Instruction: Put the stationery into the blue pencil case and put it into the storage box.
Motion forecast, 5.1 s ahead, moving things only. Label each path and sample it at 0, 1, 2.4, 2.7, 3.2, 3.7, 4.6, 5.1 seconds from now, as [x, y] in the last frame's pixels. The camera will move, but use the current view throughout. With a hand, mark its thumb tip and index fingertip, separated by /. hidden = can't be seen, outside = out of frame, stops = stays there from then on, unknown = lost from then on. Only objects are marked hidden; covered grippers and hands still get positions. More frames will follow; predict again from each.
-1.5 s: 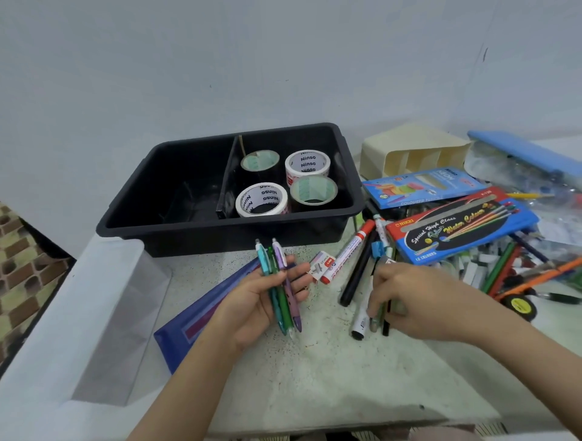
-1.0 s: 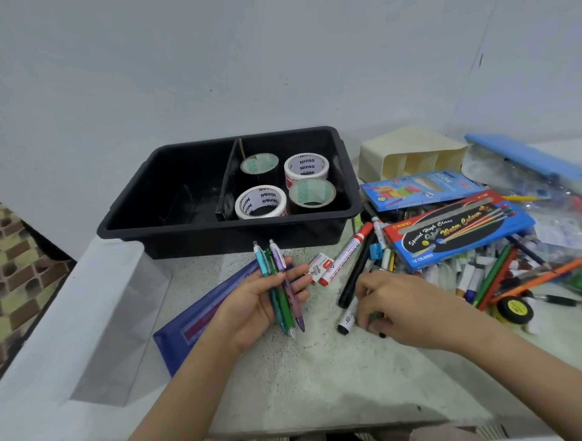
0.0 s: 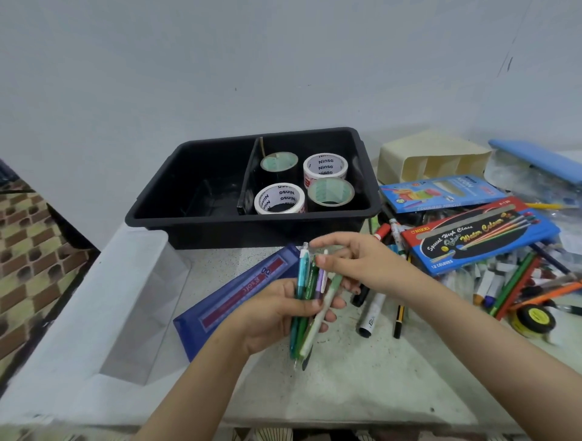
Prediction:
bunch of teal, green and purple pens: [306, 300] [284, 305] [235, 297] [239, 297] [256, 291] stops
pale green mechanical pencil: [320, 316] [304, 293] [252, 316] [306, 333] stops
blue zip pencil case: [236, 300] [238, 299] [227, 304] [227, 304] [248, 300] [254, 297] [250, 302] [250, 302]
small blue binder clip: [391, 253] [391, 253] [391, 253] [391, 253] hidden hidden [341, 272] [325, 278]
left hand: [324, 306]/[338, 293] [232, 315]/[247, 306] [224, 304]/[237, 257] [224, 288]/[236, 256] [269, 335]/[275, 307] [293, 290]/[299, 270] [343, 253]/[366, 255] [334, 262]/[351, 259]
right hand: [313, 260]/[308, 247] [307, 252]/[310, 267] [260, 282]/[271, 275] [280, 291]/[267, 274] [353, 255]/[347, 253] [387, 243]/[399, 235] [367, 244]/[360, 247] [368, 278]/[390, 256]

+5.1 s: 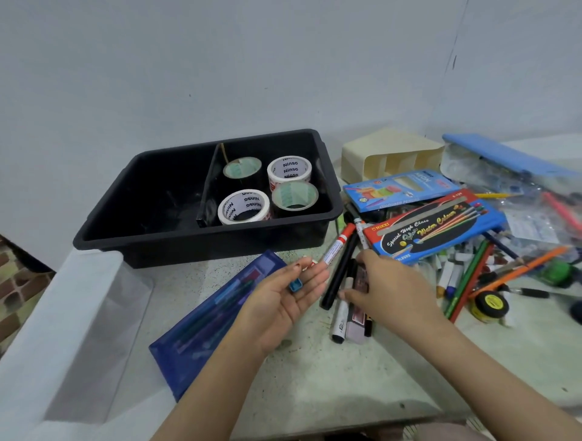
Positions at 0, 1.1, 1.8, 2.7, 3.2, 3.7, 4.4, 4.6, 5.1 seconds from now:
blue zip pencil case: [216, 320] [216, 320] [216, 320] [216, 320] [216, 320] [216, 320] [215, 309] [207, 321] [187, 326]
small blue binder clip: [296, 284] hidden hidden hidden hidden [262, 289] [286, 287] [278, 307] [254, 295]
pencil lead case with pink cap: [358, 305] [264, 296] [271, 303] [260, 293] [254, 297] [247, 286] [256, 277] [238, 299] [239, 329]
yellow and black striped pencil: [369, 323] hidden [368, 286] [272, 269] [277, 270] [275, 265] [305, 281] [307, 301] [286, 323]
left hand: [300, 267]/[317, 263] [259, 259]/[283, 257] [281, 276]/[290, 265] [275, 261]/[295, 258] [265, 263]/[287, 263] [243, 255]/[290, 260] [239, 349]/[244, 328] [210, 317]/[231, 329] [218, 354]/[228, 316]
right hand: [335, 281]/[355, 257] [337, 279]/[350, 266] [369, 277]/[382, 286] [279, 294]/[274, 276] [274, 296]/[262, 289] [265, 297]/[258, 289] [292, 289]/[284, 283] [289, 314]/[283, 307] [256, 292]/[247, 288]

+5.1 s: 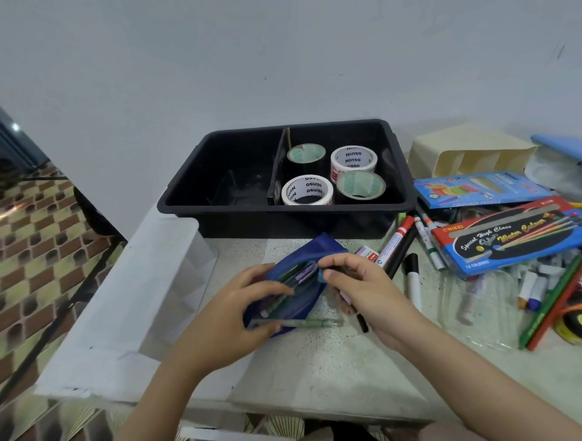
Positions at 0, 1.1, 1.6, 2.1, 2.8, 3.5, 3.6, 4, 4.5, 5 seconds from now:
blue zip pencil case: [291, 286] [276, 272] [287, 264] [302, 262] [282, 260] [304, 263] [302, 266] [302, 265] [308, 266] [260, 198]
yellow and black striped pencil: [350, 307] [287, 267] [299, 261] [308, 258] hidden hidden hidden hidden hidden hidden
left hand: [282, 325]/[297, 291] [226, 290]/[233, 286] [226, 266]/[236, 252] [290, 263]/[304, 244] [354, 263]/[339, 262] [277, 237]/[270, 252] [275, 240]/[267, 255] [227, 236]/[223, 255] [288, 262]/[296, 240] [228, 186]/[240, 186]
right hand: [323, 273]/[314, 267] [316, 253]/[317, 250] [348, 264]/[332, 243] [351, 264]/[353, 251] [354, 266]/[351, 248] [375, 252]/[368, 240] [364, 259]/[362, 244] [365, 254]/[359, 243] [365, 252]/[358, 244] [382, 184]/[369, 181]

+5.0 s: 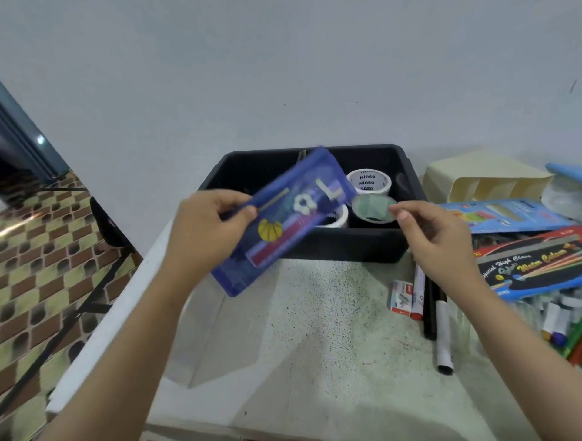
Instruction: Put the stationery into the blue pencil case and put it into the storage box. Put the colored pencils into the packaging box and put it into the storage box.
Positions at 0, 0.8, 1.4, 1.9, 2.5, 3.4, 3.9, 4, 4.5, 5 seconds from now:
blue zip pencil case: [282, 221] [230, 191] [236, 193] [230, 196] stops
light blue packaging box with window: [566, 172] [566, 172] [566, 172] [566, 172] [566, 172] [566, 172] outside outside outside [448, 367]
left hand: [251, 208]/[263, 209] [218, 180]/[217, 178] [228, 190]/[225, 183] [223, 195]/[229, 181] [364, 187]/[378, 176] [516, 241]/[498, 214] [518, 239]/[526, 209] [527, 239]/[533, 207] outside outside/[423, 323]
right hand: [401, 210]/[388, 207] [375, 195]/[386, 179] [372, 198]/[389, 180] [374, 195]/[390, 176] [435, 211]/[426, 195] outside outside outside outside [512, 365]/[499, 319]

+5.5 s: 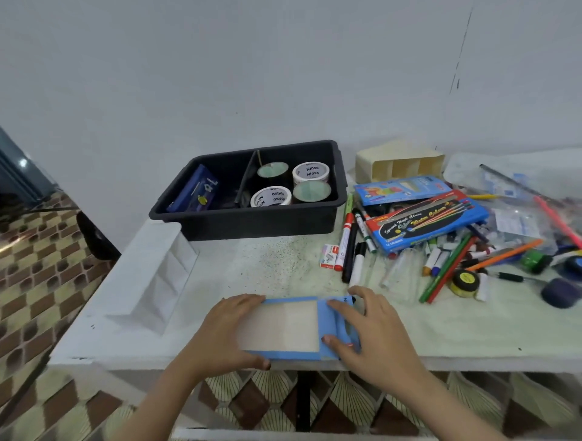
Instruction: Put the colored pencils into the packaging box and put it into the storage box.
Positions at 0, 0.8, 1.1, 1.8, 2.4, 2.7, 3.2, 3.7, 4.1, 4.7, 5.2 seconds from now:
light blue packaging box with window: [296, 327] [283, 319] stops
black colored pencil: hidden hidden hidden [543, 227] [449, 251] [437, 243] [472, 246] [454, 248] [439, 246] [465, 242] [449, 241]
blue colored pencil: hidden hidden hidden hidden [485, 208] [528, 175] [484, 245] [459, 248] [445, 243] [472, 244] [454, 241]
dark purple colored pencil: hidden hidden hidden hidden hidden hidden hidden hidden [512, 181] [481, 235] [460, 245]
left hand: [273, 366]/[268, 291] [391, 284]/[397, 260] [441, 274]/[449, 253] [507, 232]/[505, 216] [457, 236]/[477, 234] [442, 228]/[458, 220] [483, 229]/[509, 230] [464, 233]/[484, 227] [446, 230]/[460, 216] [472, 224]/[499, 224] [464, 230]/[478, 218]
right hand: [326, 335]/[330, 306] [513, 278]/[492, 263] [495, 240]/[519, 242] [570, 166]/[579, 166] [510, 207]/[505, 220] [566, 160]/[549, 162] [499, 177]/[498, 189] [485, 215]/[492, 219] [538, 173]/[528, 175] [495, 188]/[492, 204] [524, 256]/[517, 251]

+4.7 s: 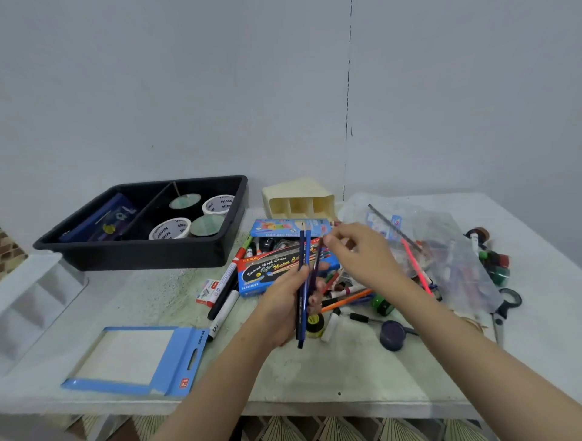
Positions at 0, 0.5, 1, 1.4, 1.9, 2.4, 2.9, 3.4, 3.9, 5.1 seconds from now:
light blue packaging box with window: [138, 359] [138, 359] [138, 359] [138, 359] [138, 359] [138, 359] [138, 359] [152, 363] [162, 346] [145, 342]
black colored pencil: [300, 284] [291, 281] [275, 281] [298, 293] [289, 298] [276, 313] [209, 320] [151, 306] [128, 321] [106, 322]
blue colored pencil: [306, 286] [295, 281] [280, 281] [304, 293] [294, 297] [283, 314] [216, 321] [154, 312] [130, 330] [121, 341]
dark purple colored pencil: [314, 277] [301, 286] [285, 286] [307, 302] [297, 303] [285, 324] [217, 329] [148, 323] [122, 337] [117, 352]
orange colored pencil: [346, 301] [347, 301] [344, 273] [321, 296] [303, 307] [295, 317] [235, 325] [177, 322] [156, 339] [169, 355]
left hand: [309, 266]/[330, 267] [305, 271]/[320, 260] [288, 268]/[301, 258] [316, 286]/[335, 283] [308, 291]/[327, 282] [299, 307]/[318, 301] [232, 317]/[248, 300] [121, 325]/[123, 292] [100, 371]/[117, 309] [57, 370]/[106, 341]
right hand: [324, 233]/[326, 248] [366, 297]/[361, 292] [360, 248]/[359, 247] [330, 266]/[326, 258] [318, 247]/[313, 238] [305, 254]/[299, 244] [237, 268]/[230, 262] [189, 277]/[184, 275] [168, 304]/[163, 301] [167, 338]/[168, 321]

